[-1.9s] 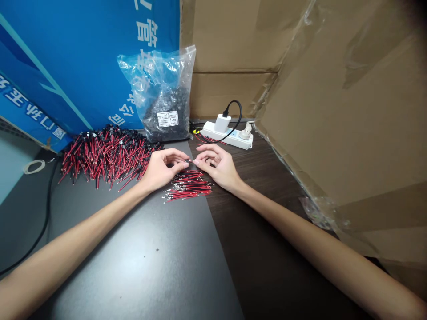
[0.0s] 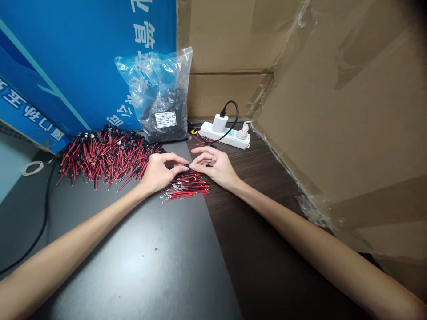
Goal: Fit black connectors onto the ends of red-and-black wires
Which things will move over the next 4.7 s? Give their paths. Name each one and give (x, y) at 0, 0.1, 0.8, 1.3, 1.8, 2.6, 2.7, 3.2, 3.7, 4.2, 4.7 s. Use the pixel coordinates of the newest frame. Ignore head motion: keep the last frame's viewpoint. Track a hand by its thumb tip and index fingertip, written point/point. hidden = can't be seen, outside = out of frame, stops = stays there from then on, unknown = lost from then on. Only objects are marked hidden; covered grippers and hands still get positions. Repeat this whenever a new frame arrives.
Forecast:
red-and-black wire: (189, 166) (189, 166) (189, 167) (188, 161) (183, 157) hidden hidden hidden hidden hidden hidden
small black connector: (187, 165) (186, 166) (187, 167) (185, 157) (175, 150) hidden hidden hidden hidden hidden hidden
left hand: (188, 168)/(189, 166) (188, 167)/(189, 166) (186, 167)/(190, 167) (185, 160)/(187, 157) (177, 154)/(176, 149) (166, 145)/(168, 141) (166, 146)/(172, 141) (170, 163)/(178, 163) (181, 164)/(185, 164) (184, 167)/(189, 168) (185, 161)/(189, 161)
right hand: (189, 168)/(191, 154) (189, 168)/(190, 155) (187, 168)/(194, 161) (188, 165)/(192, 155) (188, 164)/(190, 157) (189, 163)/(189, 161) (188, 165)/(188, 162) (196, 170)/(187, 165) (190, 172)/(186, 164) (188, 171)/(186, 165) (189, 169)/(186, 168)

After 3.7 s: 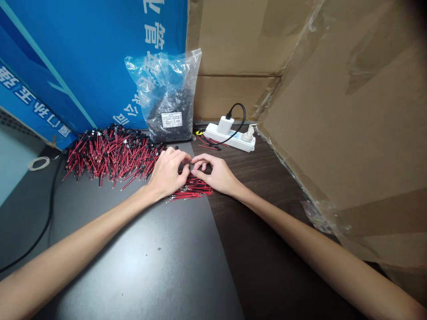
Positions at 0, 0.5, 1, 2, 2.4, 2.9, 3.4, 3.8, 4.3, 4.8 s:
red-and-black wire: (191, 170) (191, 168) (194, 165) (195, 159) (194, 158) (194, 159) (194, 159) (195, 160) (195, 165) (194, 164)
small black connector: (189, 165) hidden hidden (191, 157) (191, 157) (190, 158) (190, 158) (192, 159) (192, 164) (192, 163)
left hand: (186, 165)/(190, 164) (189, 168)/(194, 169) (190, 161)/(194, 161) (189, 160)/(195, 155) (189, 157)/(193, 155) (191, 161)/(193, 157) (190, 161)/(194, 158) (191, 162)/(195, 159) (193, 165)/(192, 163) (191, 165)/(191, 164)
right hand: (194, 172)/(191, 165) (193, 171)/(191, 165) (194, 170)/(190, 168) (196, 162)/(194, 161) (196, 161)/(194, 159) (195, 162)/(193, 162) (195, 162)/(192, 162) (194, 162)/(194, 159) (195, 165)/(197, 152) (194, 166)/(194, 156)

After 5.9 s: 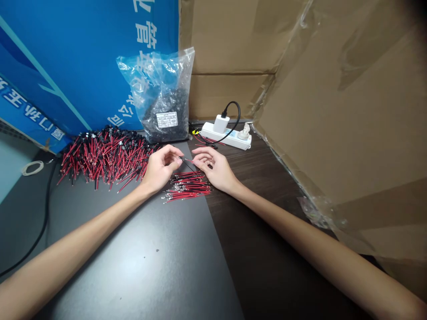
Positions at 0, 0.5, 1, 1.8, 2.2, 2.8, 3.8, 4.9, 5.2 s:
small black connector: (182, 157) (184, 158) (184, 157) (185, 157) (186, 158) (188, 163) (189, 164) (189, 164) (185, 157)
left hand: (184, 162)/(182, 158) (186, 162)/(185, 157) (185, 161)/(186, 157) (186, 160)/(187, 157) (187, 161)/(187, 157) (190, 166)/(189, 163) (190, 167)/(190, 165) (189, 167)/(190, 165) (186, 160)/(188, 157)

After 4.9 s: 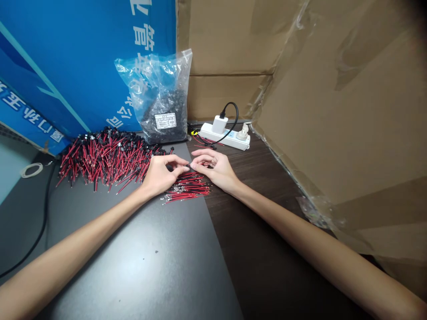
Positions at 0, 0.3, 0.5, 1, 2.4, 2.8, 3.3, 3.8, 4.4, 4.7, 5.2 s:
red-and-black wire: (190, 165) (189, 159) (188, 156) (187, 155) (185, 162) hidden hidden hidden hidden hidden hidden
small black connector: (187, 165) (183, 158) (179, 154) (176, 152) (179, 152) hidden hidden hidden hidden hidden hidden
left hand: (188, 168)/(189, 166) (185, 161)/(186, 158) (179, 157)/(181, 154) (177, 154)/(177, 150) (180, 154)/(181, 148) (165, 145)/(170, 139) (170, 156)/(171, 149) (167, 160)/(168, 147) (115, 144)/(110, 131) (135, 151)/(134, 145) (166, 161)/(155, 167)
right hand: (190, 166)/(191, 156) (192, 161)/(195, 152) (194, 158)/(199, 150) (196, 157)/(201, 149) (186, 169)/(187, 159) (189, 163)/(189, 158) (189, 164)/(187, 161) (189, 164)/(188, 162) stops

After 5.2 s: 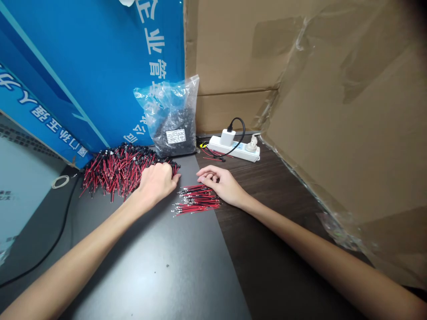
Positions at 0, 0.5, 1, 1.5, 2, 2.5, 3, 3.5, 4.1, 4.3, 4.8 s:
left hand: (177, 173)/(167, 178) (170, 182)/(167, 185) (154, 163)/(142, 168) (166, 168)/(159, 169) (168, 181)/(168, 188) (168, 172)/(160, 176) (166, 171)/(160, 175) (172, 218)/(177, 196) (174, 220)/(175, 200) (175, 219)/(174, 200) (190, 215)/(186, 203)
right hand: (198, 178)/(196, 177) (197, 178)/(196, 177) (198, 178)/(196, 177) (198, 178)/(196, 177) (198, 179)/(196, 177) (198, 178)/(196, 177) (194, 224)/(183, 186) (194, 187)/(189, 170) (208, 167)/(199, 165) stops

